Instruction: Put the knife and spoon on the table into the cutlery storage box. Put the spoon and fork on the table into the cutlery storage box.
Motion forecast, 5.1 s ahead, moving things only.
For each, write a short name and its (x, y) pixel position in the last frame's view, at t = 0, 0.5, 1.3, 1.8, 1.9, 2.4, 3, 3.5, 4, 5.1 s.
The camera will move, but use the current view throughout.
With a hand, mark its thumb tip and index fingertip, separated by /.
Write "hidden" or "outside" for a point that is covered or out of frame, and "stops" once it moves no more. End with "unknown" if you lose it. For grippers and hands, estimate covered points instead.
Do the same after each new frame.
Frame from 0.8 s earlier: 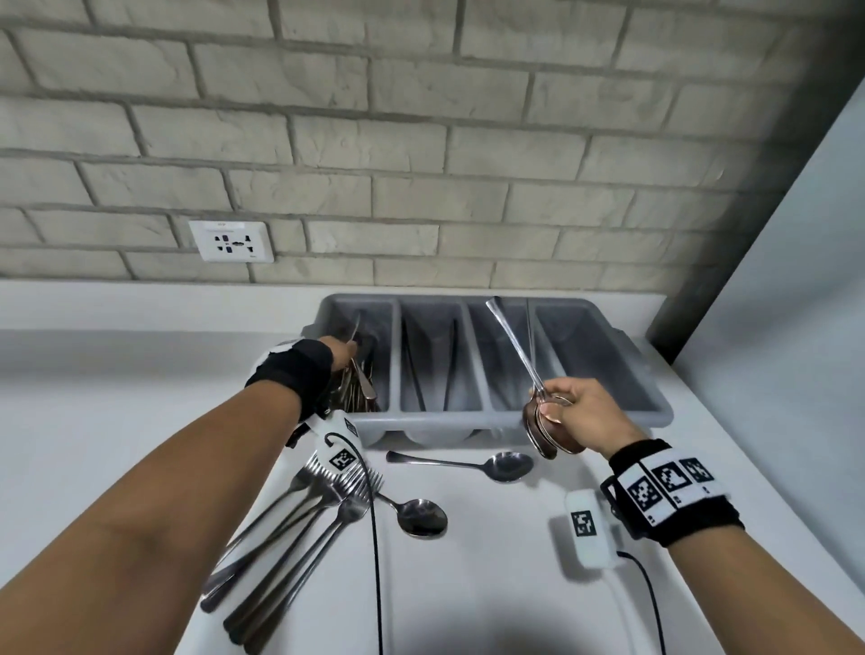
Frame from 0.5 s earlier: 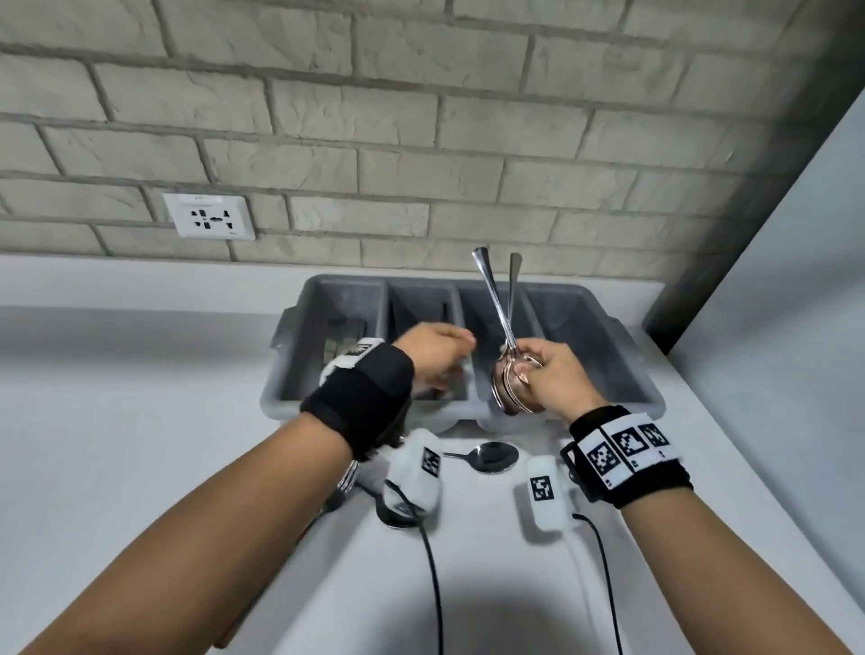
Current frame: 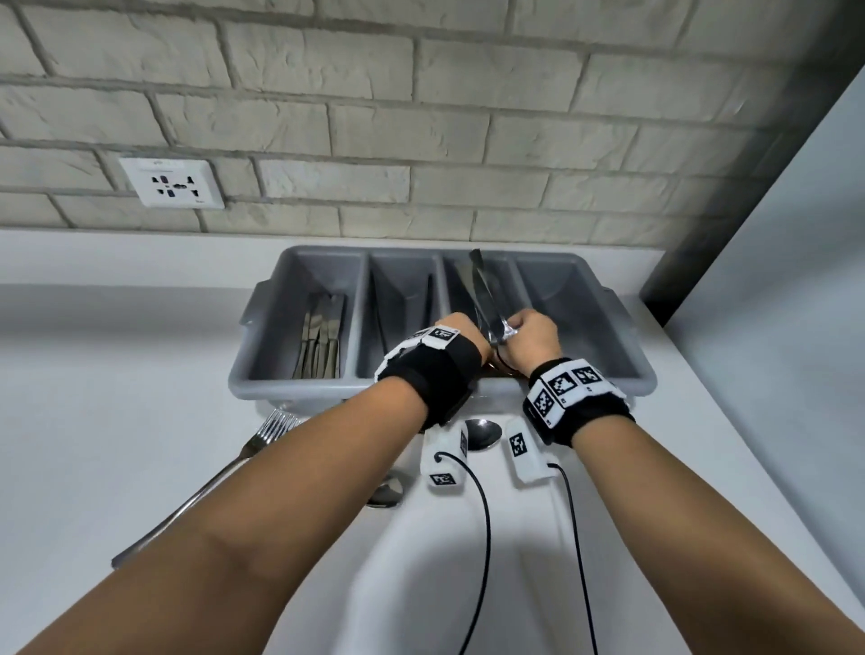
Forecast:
bunch of steel spoons: (492, 313) (471, 342) (471, 342) (471, 342) (471, 342) (471, 342) (471, 342) (471, 342) (471, 342) hidden
oval steel spoon: (457, 434) (457, 434) (435, 461) (471, 422) (462, 372) (347, 404) (366, 436) (382, 454) (414, 441) (482, 336)
round steel spoon: (374, 490) (374, 490) (386, 471) (441, 415) (417, 388) (348, 400) (366, 432) (382, 450) (413, 438) (479, 335)
bunch of steel forks: (216, 479) (216, 479) (216, 479) (216, 479) (216, 479) (216, 479) (160, 599) (155, 627) outside (361, 505)
left hand: (488, 351)/(478, 361) (414, 370)/(427, 371) (384, 468)/(382, 464) (432, 434)/(431, 438) (406, 405)/(420, 416) (313, 408)/(319, 407) (281, 528)/(238, 490) (265, 531)/(258, 521) (266, 553)/(244, 546) (394, 403)/(410, 417)
right hand: (509, 334)/(507, 325) (486, 347)/(479, 318) (466, 470)/(456, 470) (458, 412)/(461, 399) (460, 399)/(473, 369) (363, 454)/(346, 480) (382, 486)/(363, 505) (403, 517)/(378, 527) (437, 515)/(409, 527) (499, 340)/(494, 342)

